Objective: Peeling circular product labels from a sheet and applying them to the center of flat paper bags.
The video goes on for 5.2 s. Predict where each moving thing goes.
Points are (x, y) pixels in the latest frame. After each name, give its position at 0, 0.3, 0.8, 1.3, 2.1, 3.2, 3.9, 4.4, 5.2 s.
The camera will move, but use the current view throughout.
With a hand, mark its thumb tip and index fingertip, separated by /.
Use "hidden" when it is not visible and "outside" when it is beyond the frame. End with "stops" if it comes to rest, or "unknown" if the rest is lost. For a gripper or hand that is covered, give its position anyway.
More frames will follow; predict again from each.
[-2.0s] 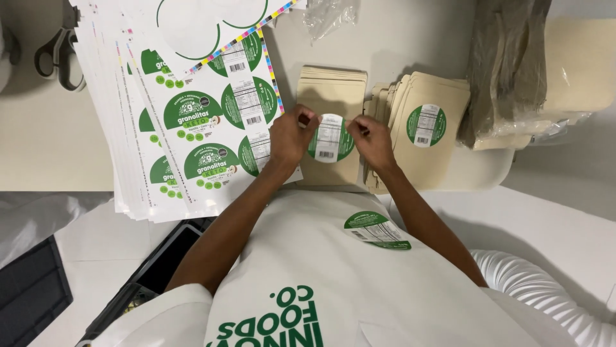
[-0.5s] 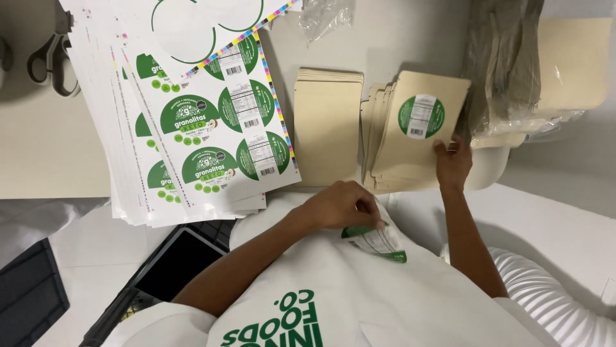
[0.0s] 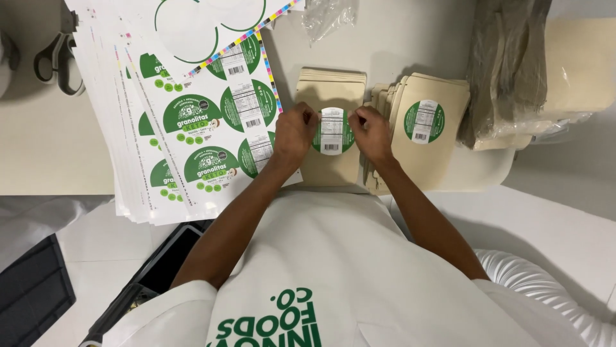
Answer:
round green nutrition label: (332, 131) (328, 125) (328, 123) (426, 112) (428, 130) stops
round green nutrition label: (261, 154) (261, 154) (261, 154) (261, 154) (275, 159) (365, 225) stops
round green nutrition label: (248, 105) (248, 105) (248, 105) (248, 105) (266, 112) (288, 127) (297, 222) stops
round green nutrition label: (234, 56) (234, 56) (234, 56) (234, 56) (245, 68) (274, 90) (282, 67) (291, 79) (96, 82)
flat kraft paper bag: (330, 134) (330, 134) (330, 134) (427, 122) (426, 139) stops
white sheet of green labels: (214, 116) (214, 116) (214, 116) (214, 116) (230, 132) (247, 147) (257, 133) (258, 142) (230, 19)
left hand: (315, 117)/(313, 118) (312, 112)/(310, 108) (303, 98)/(312, 87) (300, 183)/(292, 133) (275, 187)/(276, 182) (275, 166)/(278, 156) (258, 202)/(254, 163) (274, 118)/(278, 105) (54, 114)/(62, 108)
right hand: (352, 111)/(353, 124) (341, 106)/(348, 115) (319, 163)/(314, 142) (449, 137)/(457, 129) (281, 187)/(275, 180) (284, 169)/(280, 153) (292, 114)/(288, 102) (285, 125)/(281, 111) (279, 43)/(286, 46)

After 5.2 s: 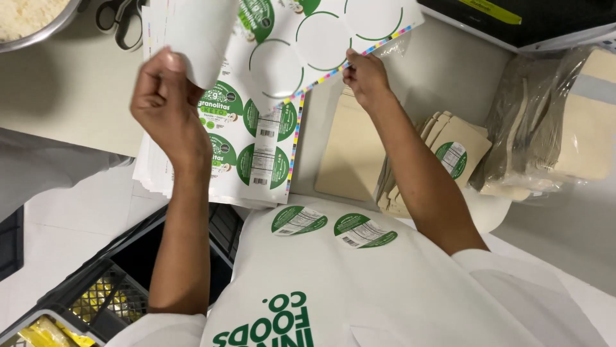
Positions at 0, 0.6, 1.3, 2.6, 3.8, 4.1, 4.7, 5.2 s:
round green nutrition label: (365, 231) (365, 231) (365, 231) (365, 231) (365, 231) (365, 231) (360, 156) (351, 142)
round green nutrition label: (299, 221) (299, 221) (299, 221) (329, 160) (357, 143) (414, 146) (457, 159) (457, 159)
round green nutrition label: (200, 40) (368, 142) (389, 135) (536, 121) stops
flat kraft paper bag: hidden hidden hidden (376, 143) (366, 150) (417, 154) (454, 167) (454, 167)
left hand: (174, 57)/(176, 55) (361, 183)/(361, 139) (350, 123)/(344, 123) (339, 136)/(336, 133) (355, 112)/(359, 104) (372, 163)/(362, 153) (366, 135)/(366, 135) (350, 125)/(349, 122)
right hand: (347, 52)/(353, 56) (374, 136)/(365, 143) (380, 131)/(382, 141) (417, 146)/(400, 152) (365, 173)/(374, 152) (440, 177)/(444, 170) (389, 144)/(380, 151) (377, 132)/(380, 140)

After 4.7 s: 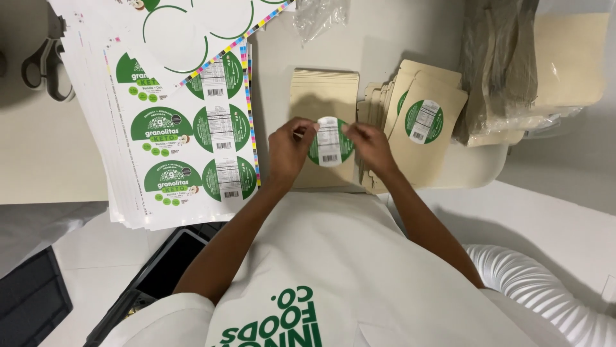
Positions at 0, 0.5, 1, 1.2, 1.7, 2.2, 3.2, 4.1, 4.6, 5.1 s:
round green nutrition label: (329, 142) (321, 127) (321, 127) (333, 132) (422, 131) stops
round green nutrition label: (229, 178) (229, 178) (229, 178) (229, 178) (229, 178) (229, 178) (267, 162) (369, 244) stops
round green nutrition label: (221, 127) (221, 127) (221, 127) (221, 127) (221, 127) (221, 127) (253, 115) (274, 107) (233, 132) (291, 224)
round green nutrition label: (215, 75) (215, 75) (215, 75) (215, 75) (215, 75) (215, 75) (225, 72) (248, 66) (263, 61) (252, 64)
flat kraft paper bag: (324, 135) (324, 135) (323, 139) (335, 139) (419, 143) stops
white sheet of green labels: (204, 26) (204, 26) (204, 26) (204, 26) (204, 26) (132, 11) hidden (100, 39) stops
white sheet of green labels: (189, 129) (189, 129) (189, 129) (189, 129) (189, 129) (185, 138) (212, 144) (228, 146) (244, 136) (234, 147)
left hand: (314, 125)/(315, 125) (306, 114)/(305, 112) (300, 101)/(303, 94) (309, 111)/(303, 102) (259, 172)/(230, 139) (246, 176)/(238, 145) (253, 186)/(258, 181) (272, 166)/(267, 149) (185, 194)/(196, 210) (241, 151)/(223, 120)
right hand: (345, 127)/(340, 135) (337, 114)/(343, 121) (316, 166)/(315, 144) (362, 148)/(365, 143) (357, 97)/(363, 87) (215, 34)/(225, 24) (280, 183)/(277, 180) (272, 159)/(264, 144) (298, 151)/(293, 141) (264, 120)/(258, 105)

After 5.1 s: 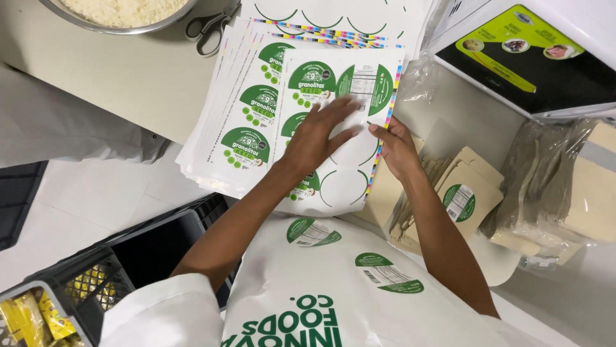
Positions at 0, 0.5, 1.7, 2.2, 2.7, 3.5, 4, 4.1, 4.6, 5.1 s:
round green nutrition label: (313, 233) (313, 233) (313, 233) (313, 233) (313, 233) (313, 233) (322, 235) (323, 233) (377, 179) (377, 169)
round green nutrition label: (365, 89) (376, 106) (266, 31) (352, 119) (385, 173) (393, 163) (466, 192) (462, 201) (470, 200) (470, 200)
flat kraft paper bag: (391, 167) (391, 167) (391, 167) (391, 167) (391, 167) (391, 167) (468, 200) (463, 207) stops
white sheet of green labels: (331, 135) (340, 146) (375, 23) (355, 29) stops
left hand: (358, 132)/(360, 103) (376, 125)/(380, 117) (224, 44)/(230, 42) (345, 134)/(351, 128) (379, 157)/(373, 157) (379, 137)/(385, 131) (363, 213)/(353, 209) (353, 207)/(358, 207) (393, 154)/(393, 149) (380, 142)/(383, 135)
right hand: (369, 125)/(368, 113) (382, 131)/(377, 126) (401, 72)/(403, 75) (374, 114)/(349, 133) (406, 171)/(401, 185) (370, 188)/(367, 169) (472, 222)/(476, 218) (474, 226)/(494, 227) (412, 167)/(407, 178) (407, 157)/(418, 157)

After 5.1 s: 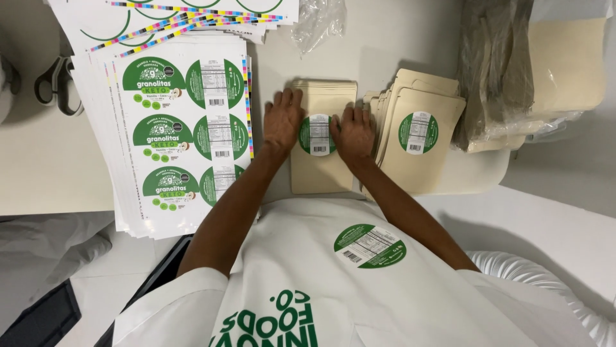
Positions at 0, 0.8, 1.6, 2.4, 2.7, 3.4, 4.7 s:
round green nutrition label: (370, 246) (371, 250) (322, 129) (332, 137) (418, 110) (420, 123) (420, 123)
round green nutrition label: (320, 134) (415, 117) (415, 122) (415, 122) hidden hidden hidden
round green nutrition label: (223, 184) (223, 184) (223, 184) (223, 184) (223, 184) (273, 156) (367, 252)
round green nutrition label: (220, 136) (220, 136) (220, 136) (220, 136) (220, 136) (251, 111) (282, 107)
round green nutrition label: (215, 83) (215, 83) (215, 83) (215, 83) (215, 83) (224, 65) (244, 70)
flat kraft paper bag: (322, 140) (415, 128) (414, 132) (414, 132) hidden hidden hidden
flat kraft paper bag: hidden (322, 137) (322, 137) (333, 144) (417, 120) (419, 133) (419, 133)
white sheet of green labels: (187, 137) (187, 137) (187, 137) (187, 137) (187, 137) (217, 128) (239, 132)
left hand: (301, 112)/(301, 101) (373, 230)/(360, 234) (305, 113)/(303, 115) (306, 113)/(303, 104) (259, 146)/(216, 113) (283, 169)/(273, 146) (310, 294)/(339, 259)
right hand: (334, 115)/(348, 109) (441, 138)/(448, 133) (331, 109)/(335, 117) (345, 147)/(370, 132) (443, 128)/(449, 123) (287, 170)/(282, 169) (285, 142)/(283, 133)

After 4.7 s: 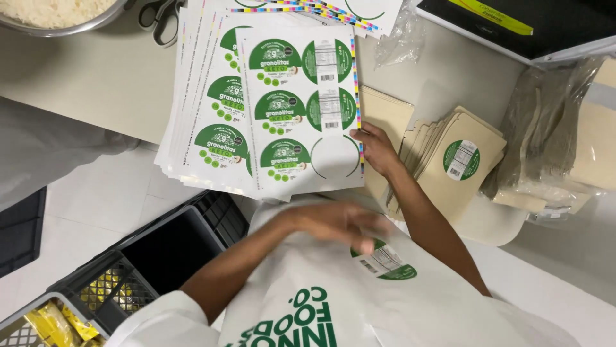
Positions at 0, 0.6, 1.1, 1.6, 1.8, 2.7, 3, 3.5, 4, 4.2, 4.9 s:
round green nutrition label: (331, 109) (328, 116) (311, 222) stops
round green nutrition label: (326, 61) (338, 65) (359, 62) (365, 46) (361, 36) (309, 59) (370, 141) (379, 128) (385, 120) (386, 124) (472, 133)
flat kraft paper bag: (384, 125) (384, 125) (384, 125) (384, 125) (384, 125) (384, 125) (384, 125) (384, 125) (384, 125) (390, 131) (471, 142)
white sheet of green labels: (302, 112) (309, 120) (324, 113) (334, 105) (329, 99) (323, 15) stops
left hand: (377, 254)/(395, 239) (312, 116)/(309, 132) (315, 191)/(324, 160) (359, 85)/(364, 72) (355, 74)/(361, 67) (307, 89)/(308, 78) (363, 131)/(345, 112) (367, 113)/(363, 114) (365, 100)/(370, 92) (368, 103)/(371, 94) (345, 177)/(342, 178)
right hand: (348, 132)/(346, 125) (351, 148)/(346, 134) (366, 101)/(366, 94) (363, 98)/(361, 83) (364, 93)/(360, 82) (355, 43)/(332, 73) (381, 131)/(375, 141) (390, 118)/(390, 129) (362, 140)/(358, 124) (380, 155)/(395, 133) (455, 155)/(472, 146)

